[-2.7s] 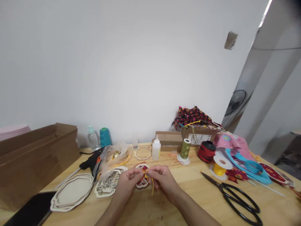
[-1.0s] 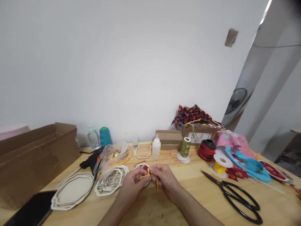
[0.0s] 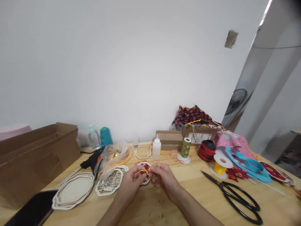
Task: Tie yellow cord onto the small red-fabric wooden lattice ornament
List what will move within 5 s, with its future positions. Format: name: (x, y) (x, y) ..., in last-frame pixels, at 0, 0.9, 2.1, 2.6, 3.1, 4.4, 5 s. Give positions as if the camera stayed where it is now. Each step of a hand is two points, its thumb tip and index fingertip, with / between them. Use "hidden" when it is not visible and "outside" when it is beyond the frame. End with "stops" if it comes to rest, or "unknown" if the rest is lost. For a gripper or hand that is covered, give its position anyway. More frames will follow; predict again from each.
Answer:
left hand: (148, 174)/(148, 173) (148, 173)/(149, 175) (148, 172)/(148, 172) (149, 172)/(150, 174) (147, 170)/(147, 177) (147, 173)/(148, 170) (147, 172)/(145, 167)
right hand: (151, 167)/(150, 173) (152, 168)/(148, 172) (148, 174)/(143, 170) (145, 179)/(143, 172) (147, 174)/(147, 172) (148, 174)/(148, 176) (147, 174)/(148, 177)

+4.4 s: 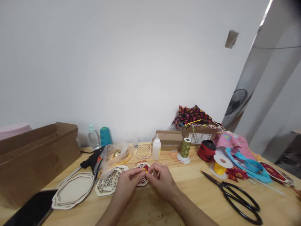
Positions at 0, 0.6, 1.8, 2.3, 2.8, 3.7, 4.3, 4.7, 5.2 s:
right hand: (148, 173)/(148, 176) (147, 173)/(148, 177) (151, 172)/(148, 173) (151, 172)/(150, 172) (151, 169)/(150, 171) (152, 164)/(154, 167) (147, 172)/(145, 170) (149, 172)/(144, 171) (151, 170)/(148, 173)

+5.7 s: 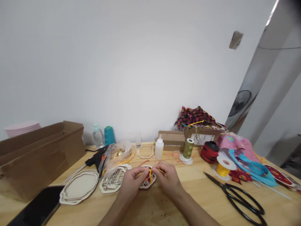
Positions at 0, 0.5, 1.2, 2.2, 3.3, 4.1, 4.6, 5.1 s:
left hand: (149, 171)/(152, 170) (152, 173)/(153, 172) (152, 172)/(153, 172) (153, 174)/(154, 177) (152, 172)/(151, 173) (154, 175)/(153, 170) (155, 175)/(155, 173) (152, 172)/(153, 171)

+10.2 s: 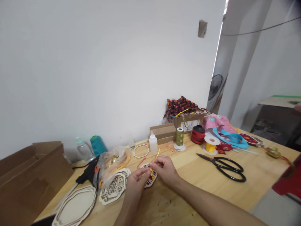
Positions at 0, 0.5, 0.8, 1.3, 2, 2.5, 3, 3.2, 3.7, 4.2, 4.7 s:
left hand: (152, 171)/(152, 170) (154, 171)/(153, 176) (155, 171)/(155, 176) (147, 167)/(147, 170) (148, 167)/(148, 168) (149, 168)/(149, 169) (154, 172)/(154, 175) (153, 171)/(154, 174) (155, 172)/(155, 177) (152, 169)/(154, 169) (150, 169)/(153, 170)
right hand: (150, 164)/(151, 169) (150, 165)/(152, 171) (152, 161)/(154, 167) (151, 171)/(147, 168) (152, 166)/(150, 169) (149, 174)/(148, 171) (151, 162)/(151, 167) (152, 160)/(152, 167) (153, 159)/(153, 169) (150, 170)/(145, 172) (149, 178)/(146, 179)

